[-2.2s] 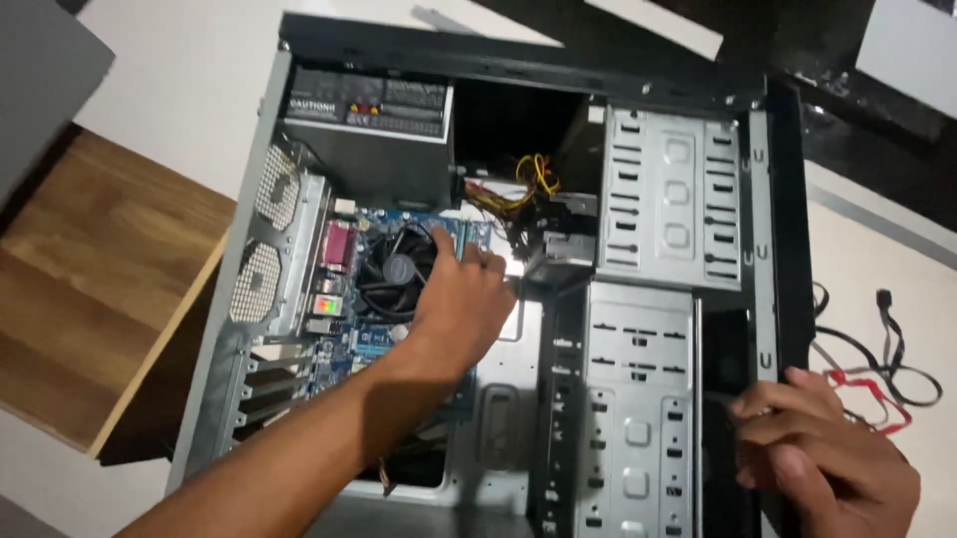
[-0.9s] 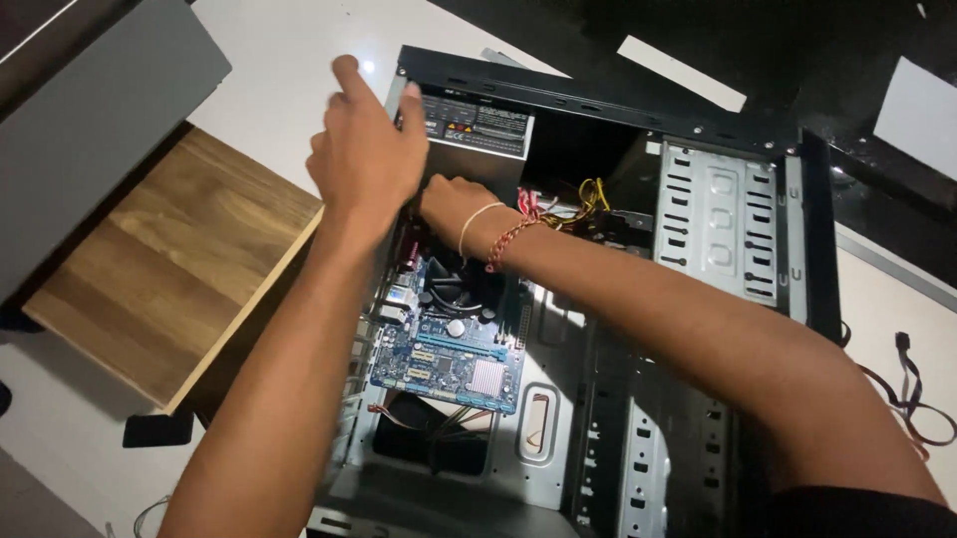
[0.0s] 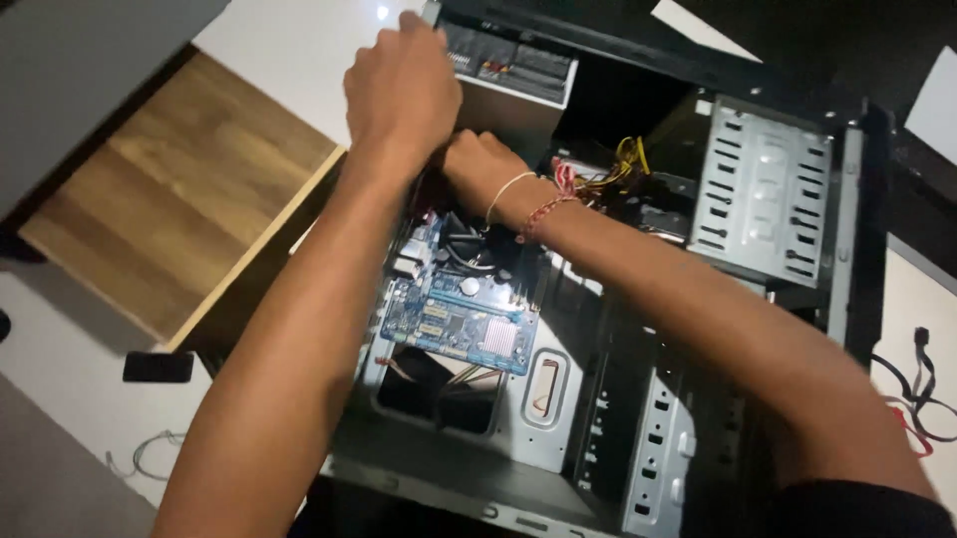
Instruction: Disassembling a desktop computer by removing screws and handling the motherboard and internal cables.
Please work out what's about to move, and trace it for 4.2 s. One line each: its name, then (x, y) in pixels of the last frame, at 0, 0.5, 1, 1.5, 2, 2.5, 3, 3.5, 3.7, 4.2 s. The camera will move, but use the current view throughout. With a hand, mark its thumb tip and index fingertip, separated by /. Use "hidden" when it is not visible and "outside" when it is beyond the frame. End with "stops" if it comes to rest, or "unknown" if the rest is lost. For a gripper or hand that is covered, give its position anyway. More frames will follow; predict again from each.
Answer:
left hand: (435, 39)/(417, 44) (436, 43)/(415, 45) (436, 47)/(423, 43) (436, 44)/(426, 56) (438, 52)/(432, 65) (433, 48)/(418, 53) (436, 48)/(412, 54) (440, 49)/(419, 55) (439, 48)/(429, 68) (437, 51)/(431, 69)
right hand: (460, 184)/(447, 181) (496, 285)/(469, 201) (602, 286)/(496, 204) (468, 327)/(490, 320) (485, 342)/(503, 317) (554, 257)/(501, 248) (535, 235)/(484, 218) (478, 307)/(472, 188) (482, 296)/(488, 200) (489, 294)/(493, 191)

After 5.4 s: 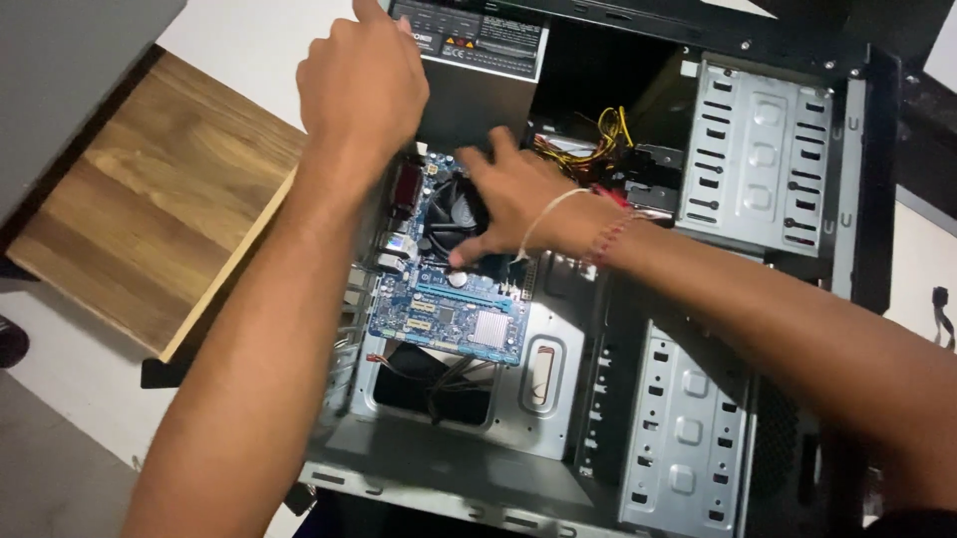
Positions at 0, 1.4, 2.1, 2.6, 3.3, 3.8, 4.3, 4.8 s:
black and yellow screwdriver: hidden hidden hidden hidden hidden (796, 480) outside (693, 352)
left hand: (400, 24)/(371, 33) (403, 26)/(378, 36) (521, 189)/(486, 184) (545, 143)/(483, 175) (592, 175)/(587, 153) (627, 220)/(629, 212) (784, 491)/(831, 307) (672, 387)/(684, 350)
right hand: (454, 272)/(459, 152) (448, 210)/(502, 165) (461, 256)/(454, 191) outside (743, 513)/(741, 474) outside/(787, 502) outside (901, 411)/(902, 395)

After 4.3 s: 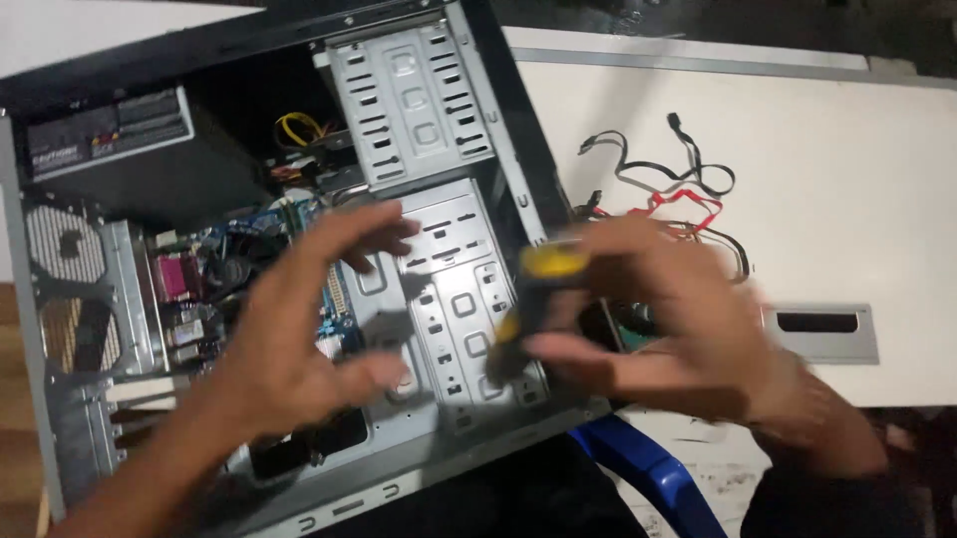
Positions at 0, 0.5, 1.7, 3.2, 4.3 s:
black and yellow screwdriver: (526, 311) (405, 288) (315, 195) (264, 183) (269, 175)
small metal screw: hidden hidden (600, 196) (394, 121) (387, 104)
left hand: (402, 366)/(391, 209) (402, 324)/(397, 290) (304, 216)/(273, 212) (252, 185)/(210, 190) (256, 184)/(213, 185)
right hand: (539, 356)/(527, 263) (593, 239)/(592, 227) (599, 210)/(610, 191) (388, 144)/(409, 64) (382, 116)/(408, 39)

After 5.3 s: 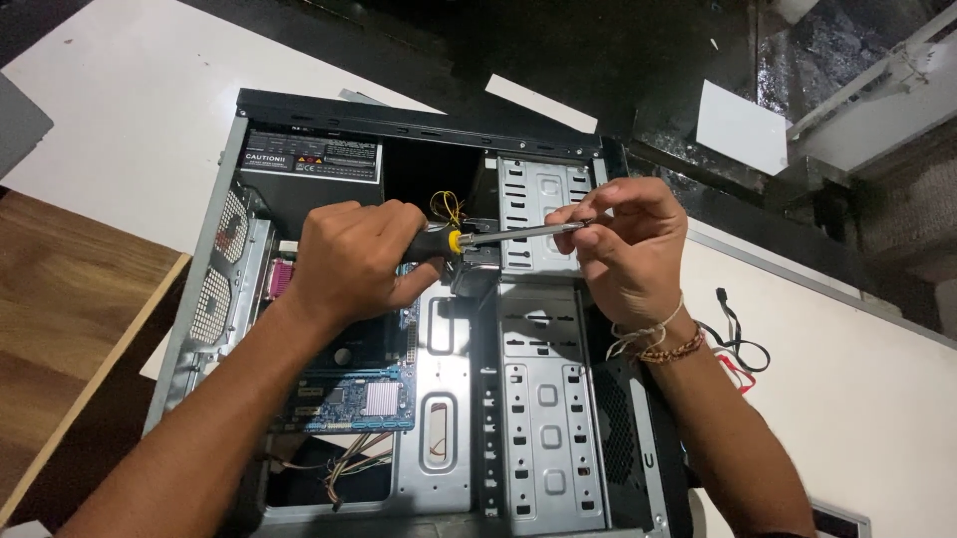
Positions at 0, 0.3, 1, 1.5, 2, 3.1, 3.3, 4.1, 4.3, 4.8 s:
black and yellow screwdriver: (458, 241) (459, 237) (438, 203) (412, 192) (417, 194) stops
small metal screw: (589, 223) (586, 221) (442, 135) (303, 51) (314, 136) hidden hidden hidden hidden hidden
left hand: (444, 247)/(416, 236) (446, 250)/(416, 236) (457, 242)/(457, 238) (424, 218)/(485, 171) (467, 294)/(462, 245) (408, 341)/(390, 341) (417, 339)/(410, 320) (410, 340)/(413, 312) stops
right hand: (579, 234)/(610, 196) (577, 233)/(609, 194) (477, 280)/(487, 231) (437, 305)/(469, 242) (477, 257)/(493, 217) (411, 201)/(406, 162) (412, 202)/(408, 164) (408, 211)/(401, 173) (412, 210)/(403, 173) (387, 188)/(430, 169)

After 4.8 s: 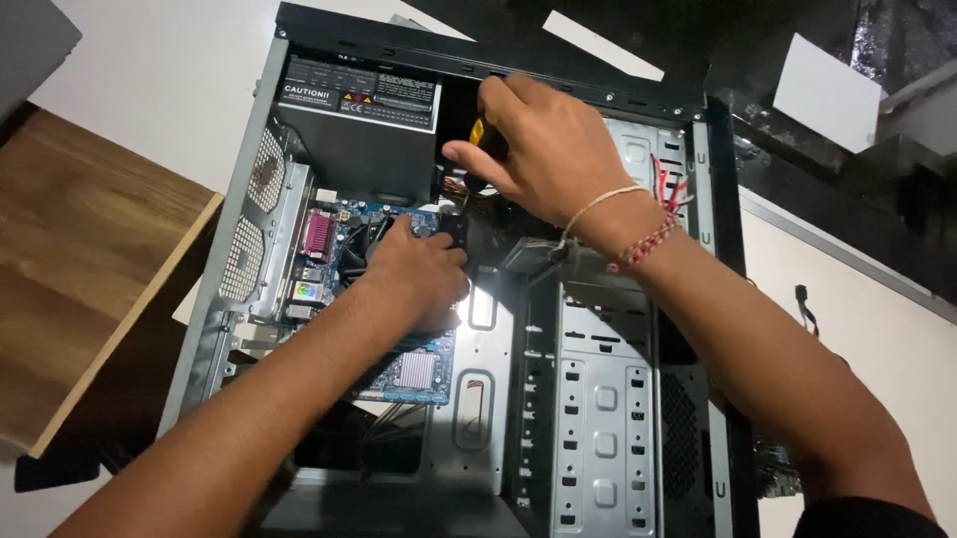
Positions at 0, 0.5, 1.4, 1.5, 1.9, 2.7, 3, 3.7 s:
black and yellow screwdriver: (478, 164) (471, 179) (463, 157) (461, 159) (449, 176) stops
left hand: (458, 320)/(463, 288) (454, 311)/(454, 291) (458, 320)/(437, 302) (464, 316)/(436, 300) (470, 317)/(436, 305) (471, 329)/(456, 314) (475, 326)/(458, 317) (478, 337)/(453, 319)
right hand: (446, 146)/(499, 126) (430, 155)/(469, 123) (435, 166)/(476, 123) (435, 176)/(474, 125) (458, 183)/(445, 143) (435, 152)/(456, 123) (458, 188)/(450, 124) (459, 181)/(467, 150)

